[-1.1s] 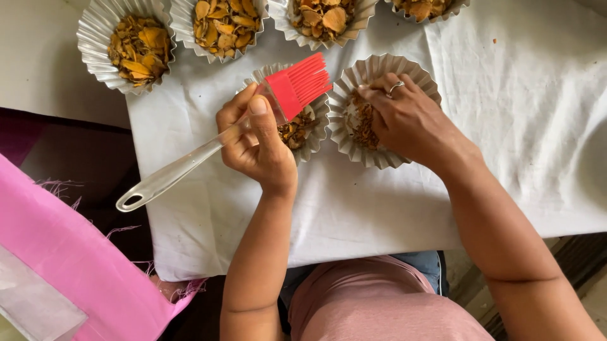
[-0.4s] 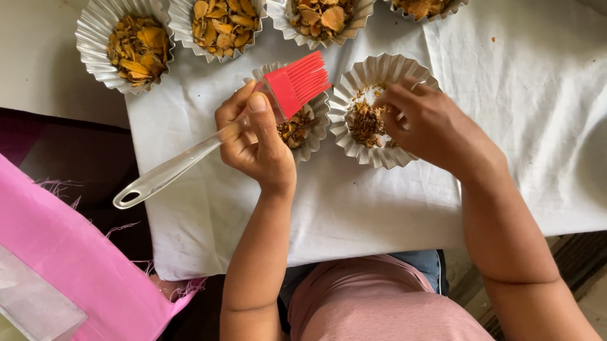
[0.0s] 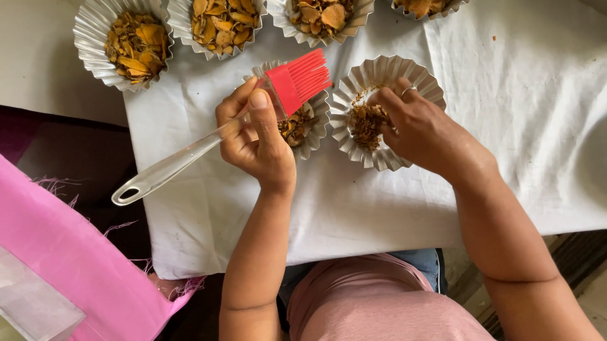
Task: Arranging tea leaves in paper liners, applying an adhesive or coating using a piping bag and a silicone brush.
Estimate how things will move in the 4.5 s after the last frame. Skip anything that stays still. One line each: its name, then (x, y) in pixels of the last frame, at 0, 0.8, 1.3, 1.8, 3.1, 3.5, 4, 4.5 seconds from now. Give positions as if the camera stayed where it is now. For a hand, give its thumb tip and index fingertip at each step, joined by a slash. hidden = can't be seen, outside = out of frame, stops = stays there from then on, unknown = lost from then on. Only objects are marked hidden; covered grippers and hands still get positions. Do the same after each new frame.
red silicone brush with clear handle: (234, 125) (240, 125) (308, 138) (321, 138) (220, 132) (236, 133) stops
fluted metal cup with fine tea crumbs: (387, 113) (387, 113) (387, 113) (387, 113) (387, 113) (400, 112) (407, 117) (399, 122)
left hand: (255, 98)/(251, 85) (269, 97)/(264, 83) (354, 121)/(346, 104) (360, 124)/(357, 105) (233, 104)/(232, 89) (259, 103)/(251, 88) (263, 103)/(257, 87) (266, 96)/(259, 83)
right hand: (385, 126)/(372, 104) (368, 127)/(365, 126) (406, 109)/(394, 99) (412, 99)/(402, 85) (374, 89)/(362, 65) (453, 90)/(448, 74) (458, 88)/(450, 74) (392, 151)/(382, 118)

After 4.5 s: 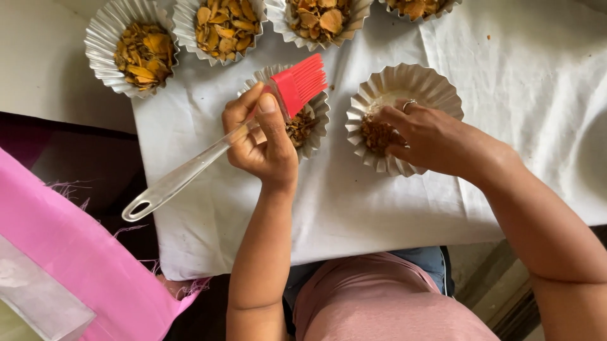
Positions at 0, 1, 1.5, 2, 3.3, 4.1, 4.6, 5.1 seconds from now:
red silicone brush with clear handle: (237, 134) (236, 133) (292, 133) (268, 137) (145, 114) (222, 118) (244, 119) (240, 118)
left hand: (267, 98)/(260, 86) (267, 98)/(260, 86) (337, 121)/(335, 107) (310, 118)/(308, 103) (156, 99)/(171, 100) (237, 120)/(242, 119) (262, 127)/(266, 136) (258, 125)/(262, 136)
right hand: (391, 150)/(380, 119) (377, 146)/(365, 134) (404, 121)/(396, 113) (420, 119)/(410, 107) (410, 101)/(407, 63) unknown

